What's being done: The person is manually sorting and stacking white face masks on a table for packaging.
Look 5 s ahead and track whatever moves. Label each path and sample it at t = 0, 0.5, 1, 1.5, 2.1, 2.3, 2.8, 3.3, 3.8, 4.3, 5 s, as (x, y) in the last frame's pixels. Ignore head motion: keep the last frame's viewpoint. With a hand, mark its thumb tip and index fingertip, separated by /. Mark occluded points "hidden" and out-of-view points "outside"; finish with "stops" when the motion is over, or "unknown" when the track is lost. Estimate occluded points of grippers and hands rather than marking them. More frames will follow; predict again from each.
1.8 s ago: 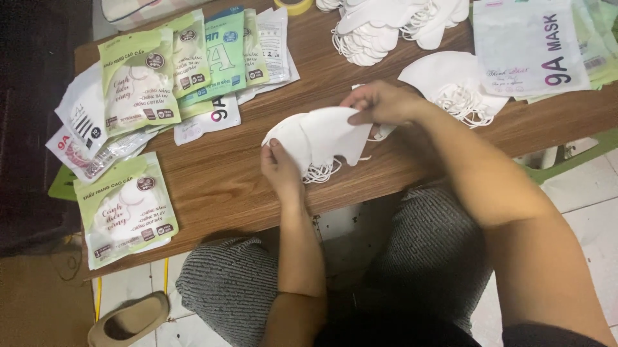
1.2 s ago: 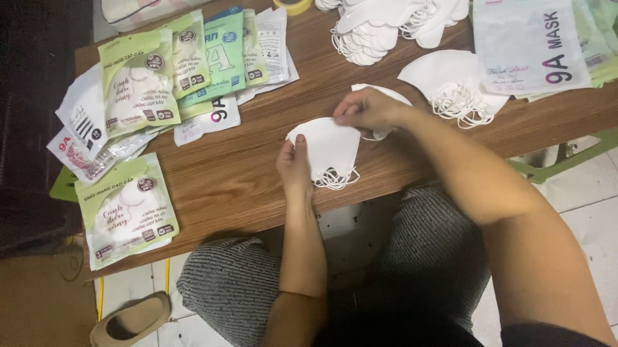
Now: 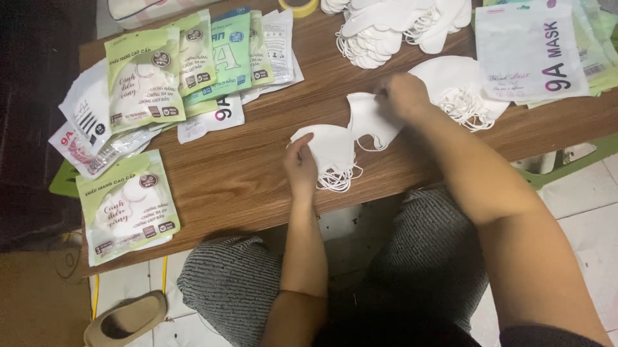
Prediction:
stack of white face masks: (325, 150) (319, 154) (326, 155) (320, 155) (326, 152) (317, 145) (282, 139) (306, 137) (313, 143) (312, 144) (317, 149)
small stack of white face masks: hidden hidden hidden hidden hidden hidden (319, 153) (353, 130) (370, 126) (375, 129) (375, 129)
white face mask: (374, 119) (354, 129) (343, 149) (344, 124) (339, 147) hidden hidden hidden hidden hidden hidden
white face mask: hidden hidden hidden hidden hidden hidden hidden hidden hidden (371, 117) (331, 146)
left hand: (306, 147)/(313, 134) (303, 138)/(309, 132) (303, 139)/(307, 135) (298, 139)/(300, 135) (303, 136)/(305, 133) (294, 138)/(289, 138) (270, 144)/(263, 130) (284, 139)/(280, 129) (294, 139)/(293, 130) (297, 139)/(295, 131) (307, 138)/(307, 134)
right hand: (384, 94)/(385, 96) (360, 109)/(357, 103) (337, 128)/(337, 123) (352, 95)/(350, 91) (332, 124)/(332, 120) (331, 111)/(332, 113) (324, 172)/(319, 161) (367, 139)/(364, 134) (368, 128)/(363, 97) (372, 101)/(371, 93) (333, 124)/(332, 120)

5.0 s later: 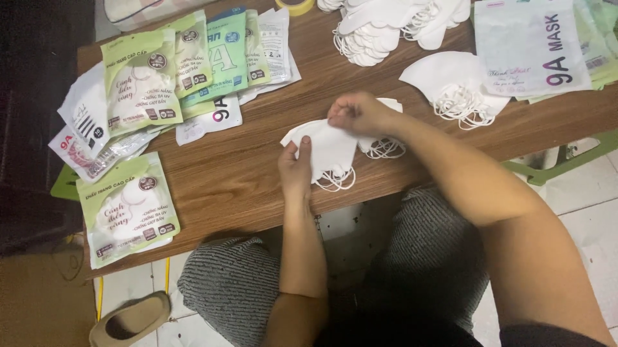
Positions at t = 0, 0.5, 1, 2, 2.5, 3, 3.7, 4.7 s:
white face mask: hidden hidden hidden hidden hidden (369, 104) (336, 139) (331, 147)
right hand: (332, 125)/(331, 121) (366, 131)/(364, 97) (371, 123)/(369, 99) (376, 110)/(382, 112) (373, 110)/(378, 107) (383, 86)/(381, 82) (340, 118)/(335, 109) (331, 125)/(324, 120)

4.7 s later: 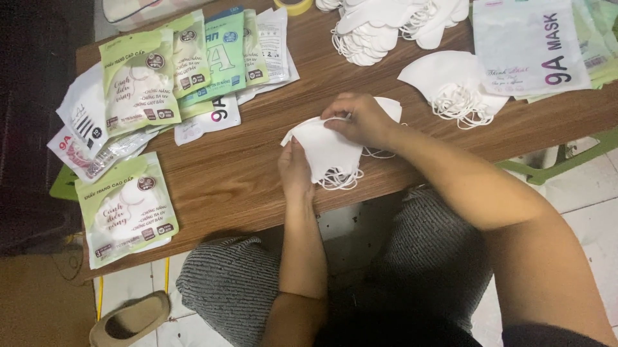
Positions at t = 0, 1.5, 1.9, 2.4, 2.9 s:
stack of white face masks: (325, 149) (315, 143) stops
small stack of white face masks: (384, 116) (384, 116) (384, 116) (384, 116) (362, 112)
left hand: (294, 141)/(305, 135) (290, 136)/(291, 134) stops
right hand: (330, 125)/(324, 119) (362, 110)/(363, 98) (366, 116)/(373, 99) (371, 112)/(376, 90) (381, 95)/(380, 84)

